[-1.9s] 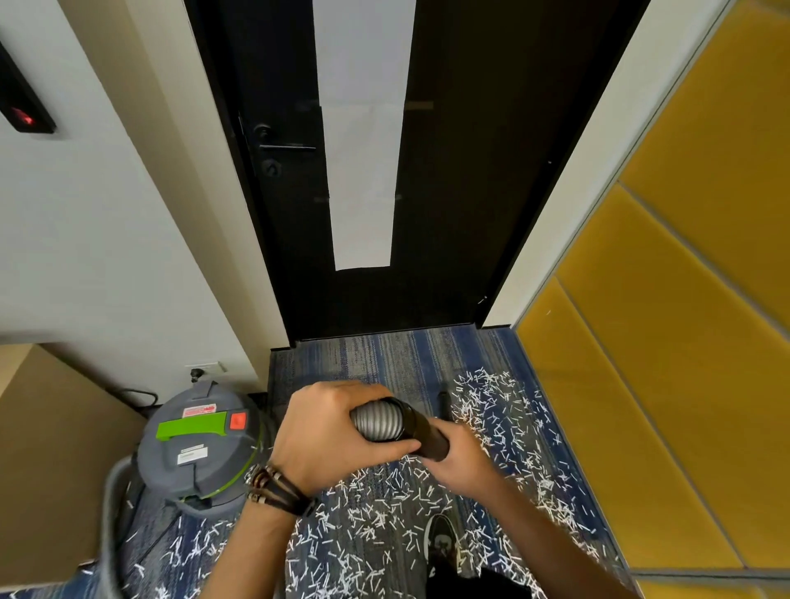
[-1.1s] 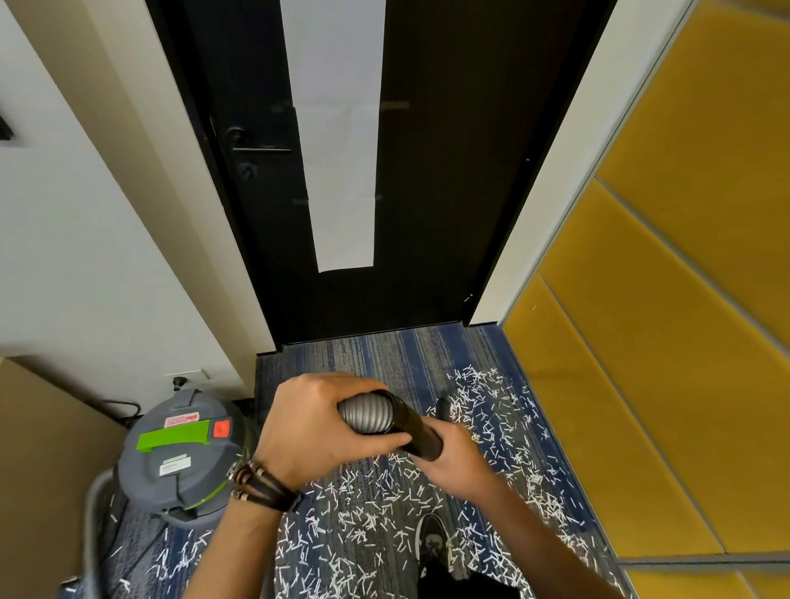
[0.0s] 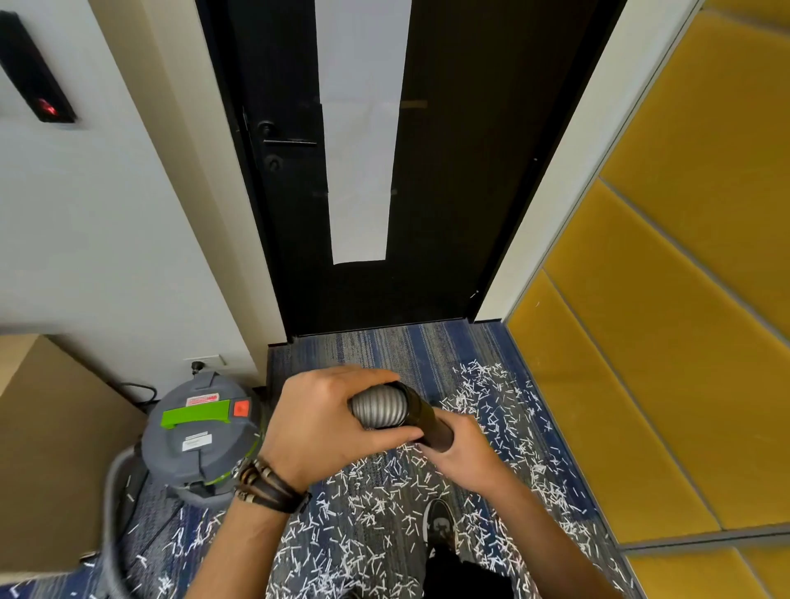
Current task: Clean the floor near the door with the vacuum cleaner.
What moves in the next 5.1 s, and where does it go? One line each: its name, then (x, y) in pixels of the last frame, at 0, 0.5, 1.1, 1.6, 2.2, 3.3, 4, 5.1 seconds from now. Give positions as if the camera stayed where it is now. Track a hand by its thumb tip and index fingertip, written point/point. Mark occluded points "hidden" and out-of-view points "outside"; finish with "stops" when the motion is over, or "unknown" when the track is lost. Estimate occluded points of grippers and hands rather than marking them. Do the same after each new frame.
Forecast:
black vacuum wand with grey ribbed hose: (413, 414) (383, 435) (339, 450) (340, 433) (427, 384) (535, 353) (547, 358) (562, 349)
left hand: (420, 434)/(401, 381) (375, 463)/(359, 401) (322, 470)/(310, 412) (330, 454)/(313, 395) (437, 397)/(419, 351) (567, 355)/(547, 323) (585, 360)/(567, 326) (603, 347)/(582, 316)
right hand: (416, 447)/(413, 435) (400, 464)/(394, 448) (363, 483)/(355, 469) (361, 475)/(354, 459) (435, 405)/(429, 395) (524, 378)/(532, 367) (536, 383)/(529, 371) (549, 376)/(542, 364)

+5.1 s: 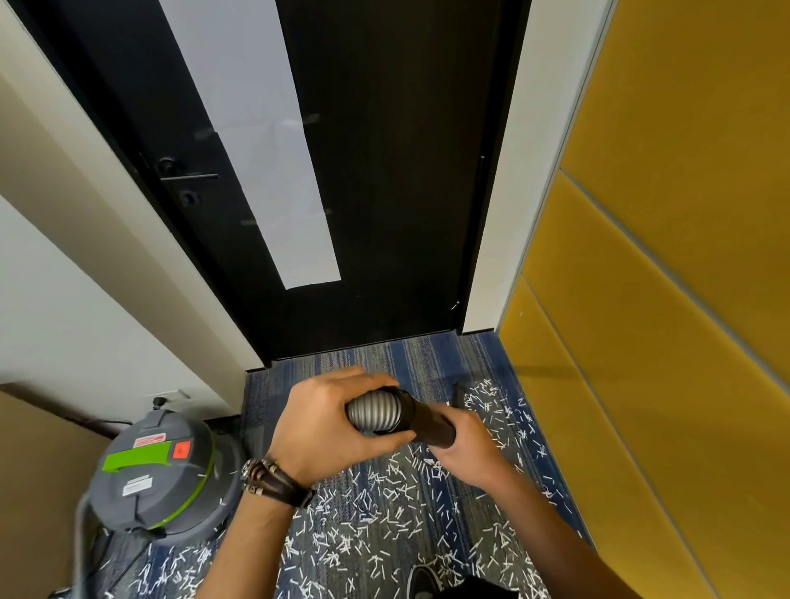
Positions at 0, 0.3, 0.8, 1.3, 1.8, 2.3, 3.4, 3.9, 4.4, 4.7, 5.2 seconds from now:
black vacuum wand with grey ribbed hose: (411, 416) (415, 432) (412, 411) (417, 412) (425, 426) (429, 435) (421, 491) (418, 487) (431, 524) (417, 520) (409, 510)
left hand: (411, 433)/(400, 385) (415, 449)/(404, 400) (412, 427)/(399, 380) (414, 426)/(406, 389) (423, 436)/(415, 402) (429, 448)/(420, 412) (415, 516)/(413, 474) (408, 520)/(408, 468) (418, 568)/(420, 509) (396, 565)/(399, 506) (389, 558)/(391, 498)
right hand: (425, 439)/(419, 423) (433, 456)/(424, 441) (429, 436)/(424, 415) (441, 432)/(431, 415) (456, 449)/(449, 440) (460, 464)/(456, 454) (444, 522)/(450, 517) (443, 509)/(443, 502) (445, 553)/(449, 548) (437, 551)/(445, 542) (430, 543)/(433, 527)

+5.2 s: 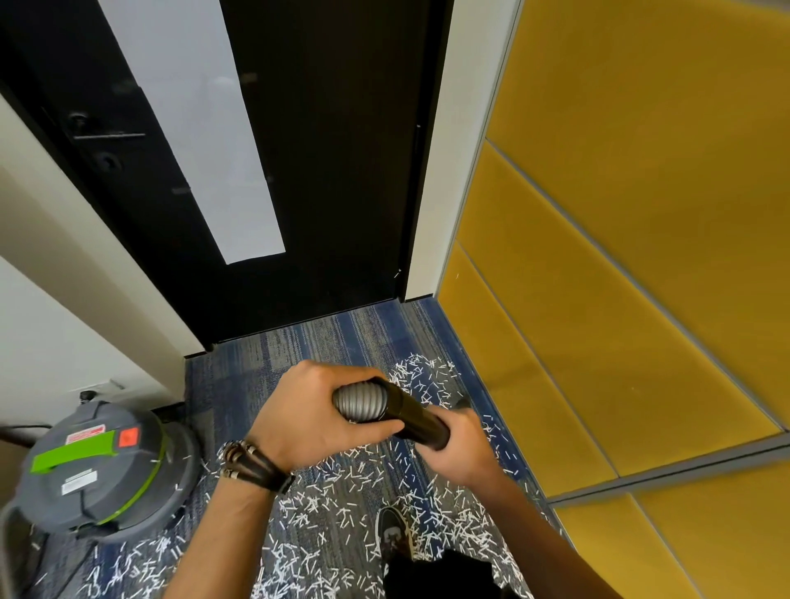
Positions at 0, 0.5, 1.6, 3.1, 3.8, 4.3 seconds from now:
black vacuum wand with grey ribbed hose: (400, 409) (396, 391) (358, 421) (302, 469) (320, 459) (354, 441)
left hand: (399, 424)/(392, 388) (400, 402)/(391, 362) (349, 447)/(342, 406) (277, 517)/(271, 447) (301, 498)/(291, 441) (342, 469)/(332, 417)
right hand: (414, 442)/(414, 430) (406, 423)/(407, 413) (381, 455)/(382, 440) (337, 500)/(341, 488) (354, 485)/(355, 472) (375, 467)/(377, 457)

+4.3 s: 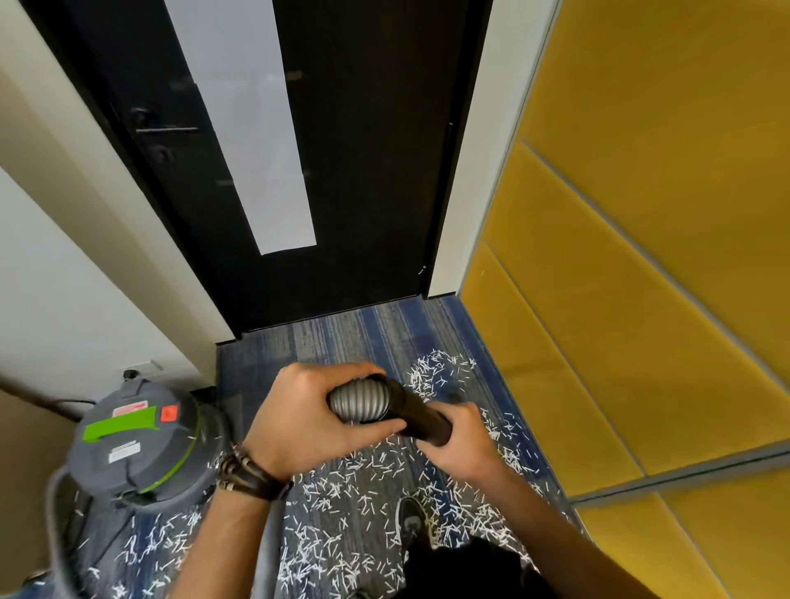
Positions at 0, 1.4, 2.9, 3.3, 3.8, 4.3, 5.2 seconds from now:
black vacuum wand with grey ribbed hose: (400, 408) (421, 380) (408, 394) (408, 382) (391, 386) (375, 375) (385, 379)
left hand: (398, 423)/(387, 378) (424, 388)/(412, 354) (404, 406)/(400, 365) (405, 395)/(399, 358) (388, 399)/(381, 364) (371, 386)/(360, 354) (379, 393)/(367, 354)
right hand: (414, 438)/(416, 430) (437, 407)/(437, 399) (422, 419)/(418, 410) (422, 403)/(419, 395) (410, 414)/(405, 404) (396, 406)/(393, 397) (408, 413)/(401, 401)

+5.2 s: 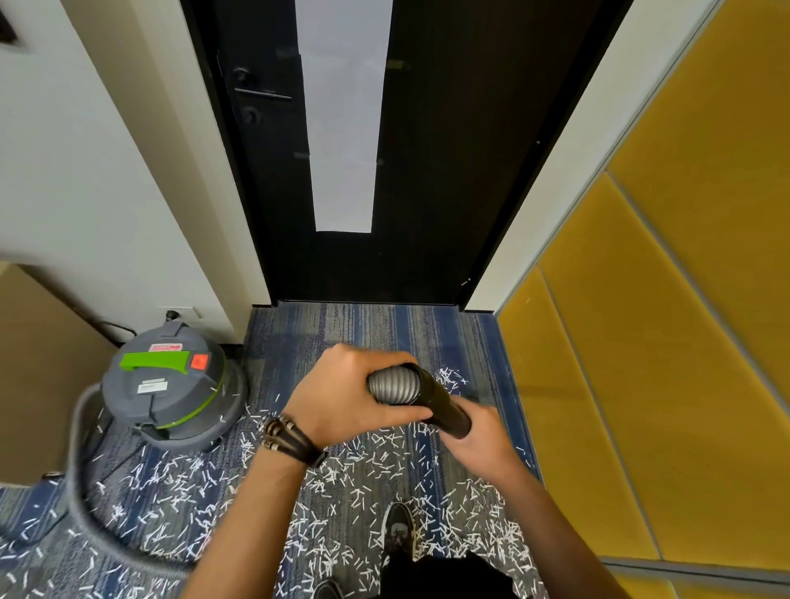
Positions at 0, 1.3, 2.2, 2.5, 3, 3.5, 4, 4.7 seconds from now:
black vacuum wand with grey ribbed hose: (427, 394) (424, 428) (370, 491) (355, 506) (339, 531) (328, 547) (327, 545) (354, 512)
left hand: (429, 412)/(422, 367) (422, 462)/(417, 401) (353, 545)/(355, 475) (336, 569)/(337, 493) outside/(315, 523) outside/(300, 545) outside/(295, 540) (339, 588)/(333, 496)
right hand: (437, 432)/(434, 417) (433, 459)/(426, 443) (389, 519)/(382, 503) (374, 530)/(366, 513) (363, 546)/(355, 536) (351, 558)/(339, 555) (346, 553)/(341, 554) (368, 526)/(367, 520)

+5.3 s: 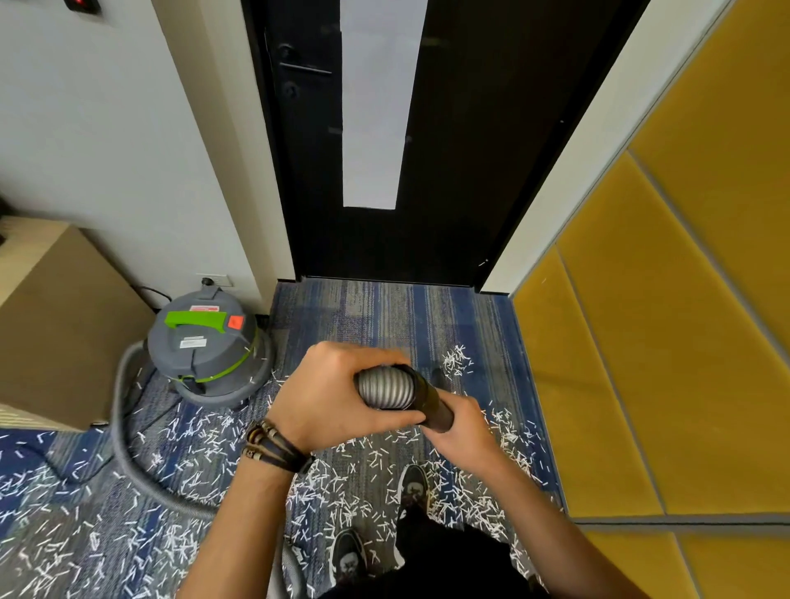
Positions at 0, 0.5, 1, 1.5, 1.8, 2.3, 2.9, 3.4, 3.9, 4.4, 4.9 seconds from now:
black vacuum wand with grey ribbed hose: (417, 394) (425, 374) (426, 356) (433, 360) (440, 347) (460, 346) (470, 337) (477, 330) (473, 322) (455, 324) (447, 372)
left hand: (422, 415)/(412, 361) (432, 386)/(421, 338) (435, 361)/(426, 319) (444, 364)/(435, 321) (457, 353)/(448, 306) (477, 352)/(469, 304) (487, 337)/(474, 295) (496, 327)/(487, 288) (492, 318)/(483, 285) (470, 318)/(463, 290) (456, 379)/(452, 337)
right hand: (416, 424)/(416, 413) (424, 405)/(423, 390) (426, 390)/(426, 373) (436, 397)/(432, 381) (438, 383)/(439, 371) (451, 381)/(452, 367) (460, 369)/(460, 357) (463, 361)/(463, 352) (469, 357)/(471, 350) (453, 362)/(452, 350) (450, 405)/(444, 391)

